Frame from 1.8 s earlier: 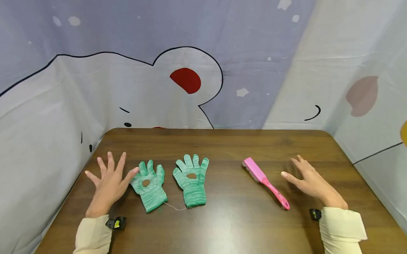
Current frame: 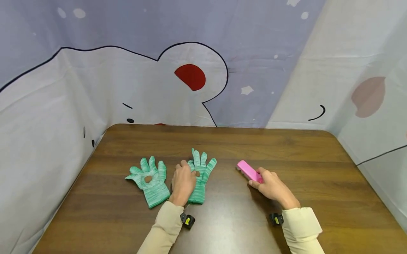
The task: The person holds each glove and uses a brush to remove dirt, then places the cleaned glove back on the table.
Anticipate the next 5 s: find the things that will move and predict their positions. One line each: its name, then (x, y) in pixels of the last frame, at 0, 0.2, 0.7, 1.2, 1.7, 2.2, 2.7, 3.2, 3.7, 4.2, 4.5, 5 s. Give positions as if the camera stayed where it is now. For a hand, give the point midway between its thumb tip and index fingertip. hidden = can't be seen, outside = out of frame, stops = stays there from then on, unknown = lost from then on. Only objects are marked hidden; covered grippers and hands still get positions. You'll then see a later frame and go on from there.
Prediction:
green knit glove: (200, 177) (199, 177) (200, 178) (202, 163) (210, 164) (211, 155) (211, 159) (208, 159) (206, 157) (202, 153) (211, 153) (215, 161)
pink scrub brush: (259, 181) (258, 181) (254, 177) (240, 162) (228, 162) (232, 161) (230, 162) (232, 161) (232, 160) (249, 159) (246, 157) (233, 161)
brown dirt patch: (196, 174) (197, 174) (199, 174) (204, 153) hidden hidden hidden (212, 148) (210, 146) (201, 140) (214, 143) hidden
left hand: (192, 168) (192, 168) (194, 170) (200, 151) (212, 151) (217, 151) (214, 147) (208, 147) (203, 146) (194, 143) (208, 145) (219, 149)
right hand: (251, 177) (250, 177) (244, 171) (232, 157) (220, 155) (224, 152) (222, 153) (224, 154) (225, 155) (240, 149) (239, 149) (224, 154)

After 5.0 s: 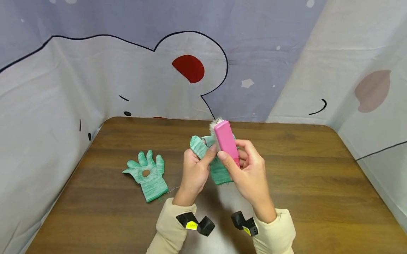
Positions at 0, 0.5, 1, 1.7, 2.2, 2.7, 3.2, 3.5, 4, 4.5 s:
green knit glove: (214, 157) (211, 155) (208, 154) (208, 152) (213, 158) (211, 157) (210, 157) (196, 151) (204, 153) (212, 157)
pink scrub brush: (232, 157) (230, 160) (240, 161) (247, 159) (234, 159) (232, 160) (237, 161) (256, 160) (247, 160) (229, 159)
left hand: (217, 144) (210, 140) (203, 140) (203, 140) (212, 143) (208, 143) (206, 143) (187, 136) (199, 138) (212, 144)
right hand: (223, 150) (221, 155) (231, 157) (239, 154) (227, 153) (222, 156) (228, 159) (245, 156) (237, 156) (222, 150)

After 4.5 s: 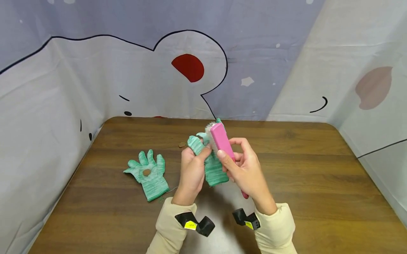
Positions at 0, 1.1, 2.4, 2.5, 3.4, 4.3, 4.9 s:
left hand: (212, 143) (203, 141) (205, 142) (203, 140) (194, 138) (199, 140) (199, 139)
right hand: (222, 149) (221, 153) (220, 154) (218, 155) (221, 159) (227, 154) (221, 157)

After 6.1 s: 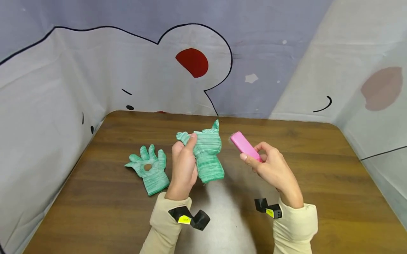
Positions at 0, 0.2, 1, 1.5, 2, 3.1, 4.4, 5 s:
green knit glove: (205, 152) (207, 152) (211, 146) (206, 148) (207, 148) (212, 158) (213, 140) (208, 146)
pink scrub brush: (255, 158) (251, 156) (237, 155) (235, 156) (239, 156) (243, 159) (235, 155) (232, 155)
left hand: (195, 134) (198, 134) (201, 141) (207, 136) (201, 141) (214, 143) (219, 139) (210, 137)
right hand: (245, 155) (241, 154) (231, 149) (229, 152) (232, 151) (235, 155) (227, 147) (223, 151)

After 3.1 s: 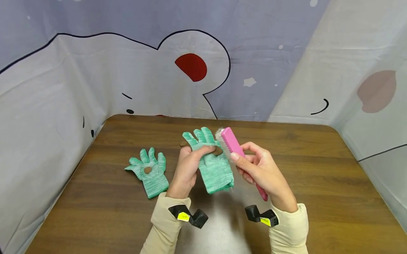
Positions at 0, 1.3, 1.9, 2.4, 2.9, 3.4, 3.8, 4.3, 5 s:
green knit glove: (211, 159) (212, 142) (207, 148) (210, 151) (196, 147) (212, 152) (211, 153) (205, 153) (198, 147)
pink scrub brush: (242, 161) (233, 157) (231, 157) (240, 157) (258, 152) (241, 152) (234, 155) (230, 157) (250, 155)
brown dirt patch: (217, 150) (216, 143) (212, 144) (215, 146) (202, 137) (220, 145) (218, 145) (209, 146) (201, 136)
left hand: (213, 145) (217, 141) (209, 139) (210, 141) (199, 137) (214, 144) (215, 142) (204, 141) (194, 134)
right hand: (234, 156) (226, 149) (222, 153) (228, 153) (246, 148) (233, 145) (227, 146) (222, 151) (241, 149)

